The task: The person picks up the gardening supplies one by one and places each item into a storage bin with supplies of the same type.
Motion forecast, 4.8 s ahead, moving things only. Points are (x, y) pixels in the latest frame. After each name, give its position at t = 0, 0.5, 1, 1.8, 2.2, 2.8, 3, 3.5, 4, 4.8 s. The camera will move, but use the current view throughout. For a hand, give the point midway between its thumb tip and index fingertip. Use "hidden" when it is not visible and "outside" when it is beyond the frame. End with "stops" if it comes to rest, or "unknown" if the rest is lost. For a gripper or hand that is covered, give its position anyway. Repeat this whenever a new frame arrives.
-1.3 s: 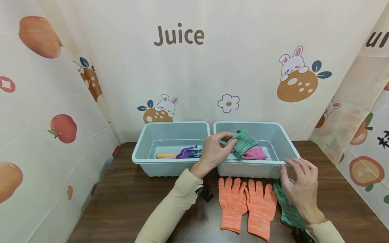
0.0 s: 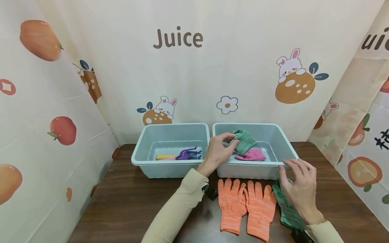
green knit glove: (244, 142) (245, 145) (245, 148) (232, 155) stops
left hand: (239, 139) (242, 141) (243, 144) (244, 152) (242, 157) (243, 162) (243, 163) (246, 169) (246, 175) (242, 182)

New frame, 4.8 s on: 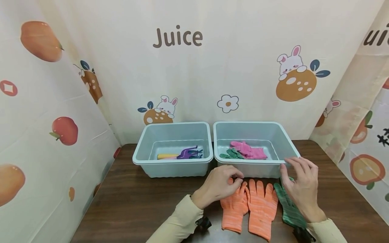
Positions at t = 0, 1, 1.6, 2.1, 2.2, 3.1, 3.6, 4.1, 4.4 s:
left hand: (243, 180) (240, 187) (239, 189) (241, 193) (241, 195) (244, 203) stops

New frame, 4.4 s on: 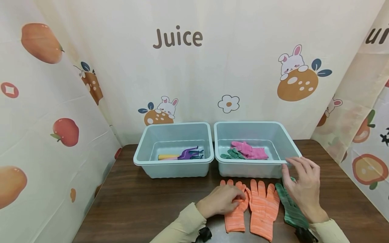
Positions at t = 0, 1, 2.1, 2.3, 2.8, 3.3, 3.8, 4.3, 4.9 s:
orange knit glove: (237, 210) (234, 206) (234, 205) (234, 205) (234, 204) (234, 203) (235, 202) (237, 201) (237, 198)
left hand: (244, 203) (240, 196) (240, 195) (240, 194) (240, 194) (240, 192) (241, 192) (243, 190) (243, 186)

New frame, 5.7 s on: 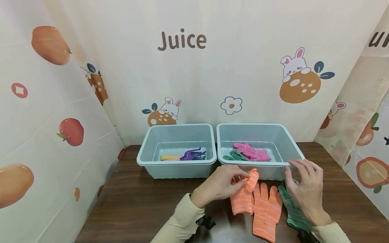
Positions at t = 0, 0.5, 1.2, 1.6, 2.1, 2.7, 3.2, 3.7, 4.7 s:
orange knit glove: (243, 193) (245, 192) (246, 190) (246, 190) (245, 185) (243, 181) (242, 176) (243, 169) (242, 156)
left hand: (249, 182) (250, 181) (251, 179) (251, 178) (249, 174) (247, 171) (246, 165) (246, 158) (242, 145)

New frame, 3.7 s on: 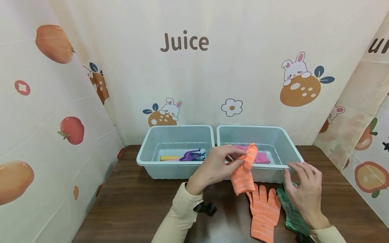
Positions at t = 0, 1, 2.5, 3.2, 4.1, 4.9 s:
orange knit glove: (243, 171) (243, 157) (239, 149) (240, 145) (240, 144) (238, 155)
left hand: (246, 160) (242, 147) (238, 137) (236, 133) (235, 133) (237, 141)

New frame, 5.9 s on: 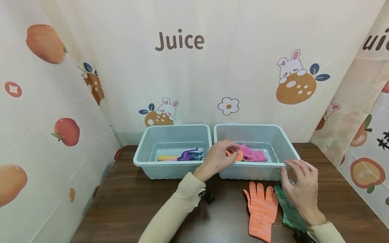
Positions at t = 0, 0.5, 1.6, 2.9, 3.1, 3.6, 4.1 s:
left hand: (241, 152) (244, 157) (246, 164) (255, 179) (256, 180) (257, 184) (258, 187)

